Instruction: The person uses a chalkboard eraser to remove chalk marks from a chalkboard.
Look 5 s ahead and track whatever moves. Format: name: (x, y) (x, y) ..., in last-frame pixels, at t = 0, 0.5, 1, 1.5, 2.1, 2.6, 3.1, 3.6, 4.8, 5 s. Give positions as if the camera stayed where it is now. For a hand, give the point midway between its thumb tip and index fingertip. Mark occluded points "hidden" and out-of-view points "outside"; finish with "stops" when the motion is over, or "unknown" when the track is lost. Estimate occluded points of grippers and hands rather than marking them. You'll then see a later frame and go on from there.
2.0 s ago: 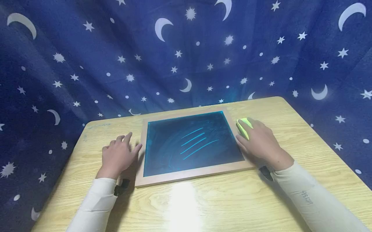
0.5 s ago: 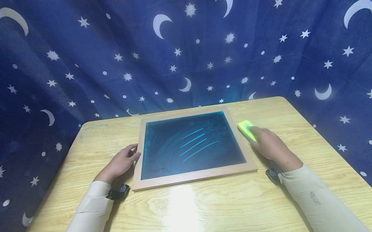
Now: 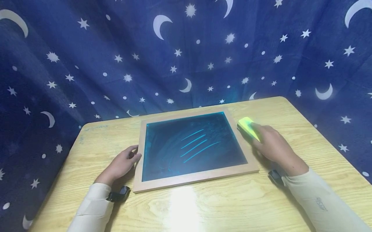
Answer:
yellow chalkboard eraser: (250, 130) (240, 135) (236, 139) (234, 139) (227, 142) (217, 150) (206, 163) (206, 163) (220, 147) (224, 143)
right hand: (255, 131) (246, 136) (240, 142) (238, 143) (231, 145) (221, 155) (210, 168) (210, 167) (224, 152) (228, 148)

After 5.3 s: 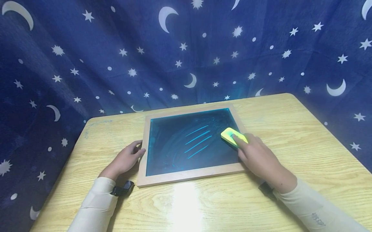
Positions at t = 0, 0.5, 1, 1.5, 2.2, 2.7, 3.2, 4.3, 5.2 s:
yellow chalkboard eraser: (234, 138) (234, 138) (226, 141) (214, 147) (204, 158) (201, 162) (207, 156) (217, 145) (195, 159)
right hand: (238, 143) (237, 142) (229, 146) (217, 152) (208, 164) (205, 167) (211, 161) (220, 151) (198, 166)

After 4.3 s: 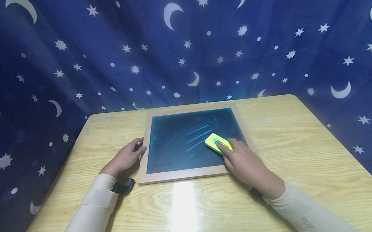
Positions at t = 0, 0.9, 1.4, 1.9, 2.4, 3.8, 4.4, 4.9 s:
yellow chalkboard eraser: (219, 144) (197, 159) (198, 158) (206, 149) (217, 141) (226, 134) (211, 143) (197, 157)
right hand: (222, 151) (200, 165) (201, 163) (209, 155) (220, 146) (228, 140) (214, 149) (200, 163)

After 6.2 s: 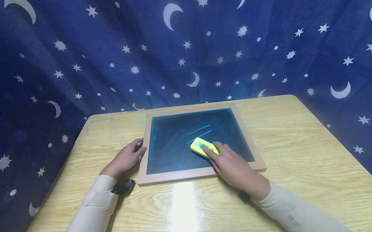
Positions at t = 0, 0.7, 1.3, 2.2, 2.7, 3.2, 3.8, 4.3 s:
yellow chalkboard eraser: (205, 148) (223, 135) (228, 131) (224, 128) (220, 130) (210, 140) (198, 153) (199, 152)
right hand: (208, 155) (225, 140) (231, 135) (227, 130) (224, 133) (213, 143) (201, 158) (202, 156)

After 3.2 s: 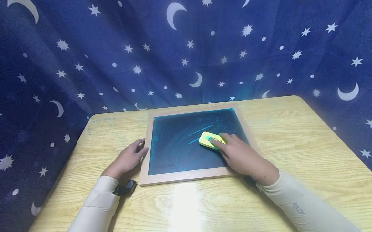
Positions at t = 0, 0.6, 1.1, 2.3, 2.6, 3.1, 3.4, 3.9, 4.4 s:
yellow chalkboard eraser: (213, 141) (201, 154) (201, 153) (224, 132) (228, 131) (225, 131) (221, 132) (209, 141) (196, 155)
right hand: (216, 145) (204, 160) (204, 158) (228, 136) (231, 135) (230, 135) (226, 138) (215, 146) (200, 162)

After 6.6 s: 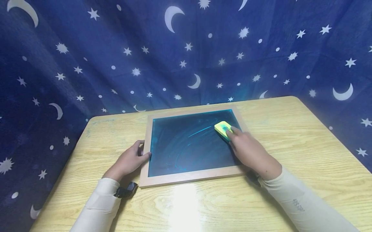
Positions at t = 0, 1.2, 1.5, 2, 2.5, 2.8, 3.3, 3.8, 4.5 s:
yellow chalkboard eraser: (225, 131) (207, 139) (201, 143) (190, 156) (188, 159) (189, 157) (196, 149) (208, 138) (224, 125)
right hand: (230, 138) (214, 146) (210, 151) (196, 165) (191, 167) (194, 165) (202, 156) (213, 144) (230, 129)

